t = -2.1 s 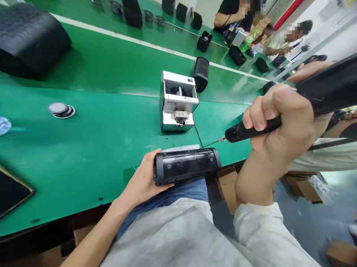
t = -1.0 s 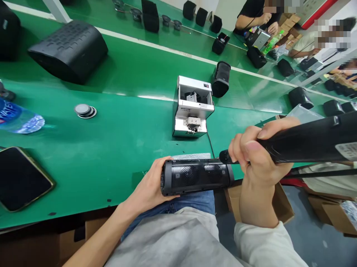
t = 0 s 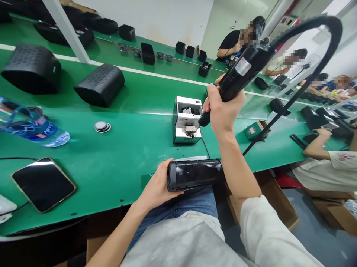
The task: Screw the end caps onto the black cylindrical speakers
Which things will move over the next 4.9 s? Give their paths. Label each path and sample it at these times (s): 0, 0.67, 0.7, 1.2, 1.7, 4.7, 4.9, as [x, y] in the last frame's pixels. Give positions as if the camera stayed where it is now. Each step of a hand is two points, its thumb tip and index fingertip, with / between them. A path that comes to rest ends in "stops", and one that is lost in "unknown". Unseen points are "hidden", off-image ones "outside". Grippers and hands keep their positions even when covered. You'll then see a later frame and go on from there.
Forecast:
black electric screwdriver: [237, 78] [309, 116] [310, 116] [267, 127] [268, 133] [198, 202] [245, 177]
black speaker with mesh grille: [196, 174] [195, 175] [195, 175] [192, 175] [189, 176] [192, 179] [198, 174]
right hand: [208, 77]/[215, 85] [272, 109]/[286, 110] [272, 110]/[287, 110] [246, 123]/[248, 129] [246, 129]/[249, 132] [173, 205]/[185, 190] unknown

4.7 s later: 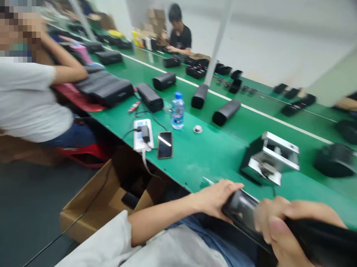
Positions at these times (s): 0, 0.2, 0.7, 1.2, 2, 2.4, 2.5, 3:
black electric screwdriver: [312, 241] outside outside outside outside outside outside outside
black speaker with mesh grille: [251, 219] [263, 220] stops
left hand: [234, 231]/[245, 186] [231, 221]/[243, 181] [230, 217]/[242, 180] stops

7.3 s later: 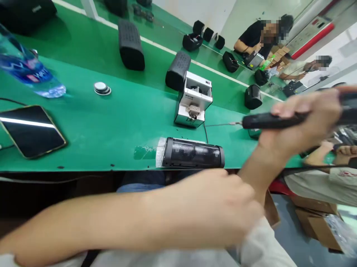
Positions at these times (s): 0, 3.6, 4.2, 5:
black electric screwdriver: [304, 113] hidden hidden [265, 41]
black speaker with mesh grille: [193, 155] [177, 157] [192, 153] [195, 152]
left hand: [228, 199]/[238, 199] [184, 172]/[182, 132] [177, 168]/[174, 131] [176, 167]/[173, 131]

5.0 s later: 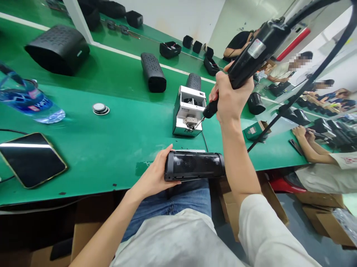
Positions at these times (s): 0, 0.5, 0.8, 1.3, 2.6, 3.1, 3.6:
black electric screwdriver: [245, 65] [285, 70] [252, 65] [241, 62] [313, 172] [307, 180] [298, 173]
black speaker with mesh grille: [195, 165] [194, 165] [193, 166] [193, 166] [180, 172] [183, 169] [187, 167]
right hand: [223, 59]/[230, 71] [248, 64]/[251, 77] [219, 62]/[223, 71] [216, 61]/[221, 70] [289, 160]/[302, 162] [261, 167]/[271, 167] [273, 165]/[276, 165]

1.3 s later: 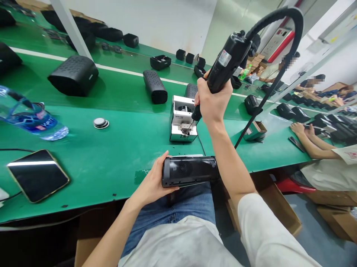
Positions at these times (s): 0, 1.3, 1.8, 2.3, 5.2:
black electric screwdriver: [220, 73] [294, 166] [295, 176] [284, 169] [233, 164]
black speaker with mesh grille: [191, 171] [178, 177] [181, 175] [185, 172] [154, 90]
black speaker with patterned shell: [155, 86] [155, 86] [155, 86] [155, 86] [141, 136]
right hand: [198, 74]/[205, 80] [272, 156]/[284, 158] [250, 166]/[260, 166] [260, 163]/[263, 163] [231, 157]/[226, 153]

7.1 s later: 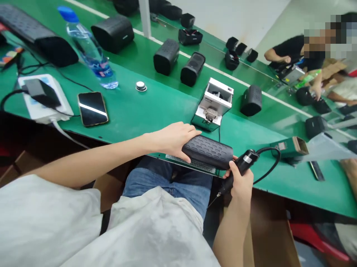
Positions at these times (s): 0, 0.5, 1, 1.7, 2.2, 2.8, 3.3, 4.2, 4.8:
black electric screwdriver: [239, 170] [243, 166] [245, 168] [247, 168] [245, 174] [243, 182] [245, 183] [244, 173] [243, 175]
black speaker with patterned shell: [206, 152] [205, 151] [207, 152] [208, 154] [198, 145] [204, 163] [204, 164] [197, 159] [204, 159]
left hand: [188, 164]/[202, 135] [184, 146]/[179, 128] [187, 148]/[179, 127] [189, 152]/[182, 130] [188, 152]/[182, 129] [184, 161]/[185, 141] [185, 164]/[184, 142] [179, 167]/[181, 146] [183, 163]/[183, 147]
right hand: [229, 159]/[230, 157] [232, 154]/[238, 155] [230, 157]/[240, 160] [231, 157]/[242, 162] unknown

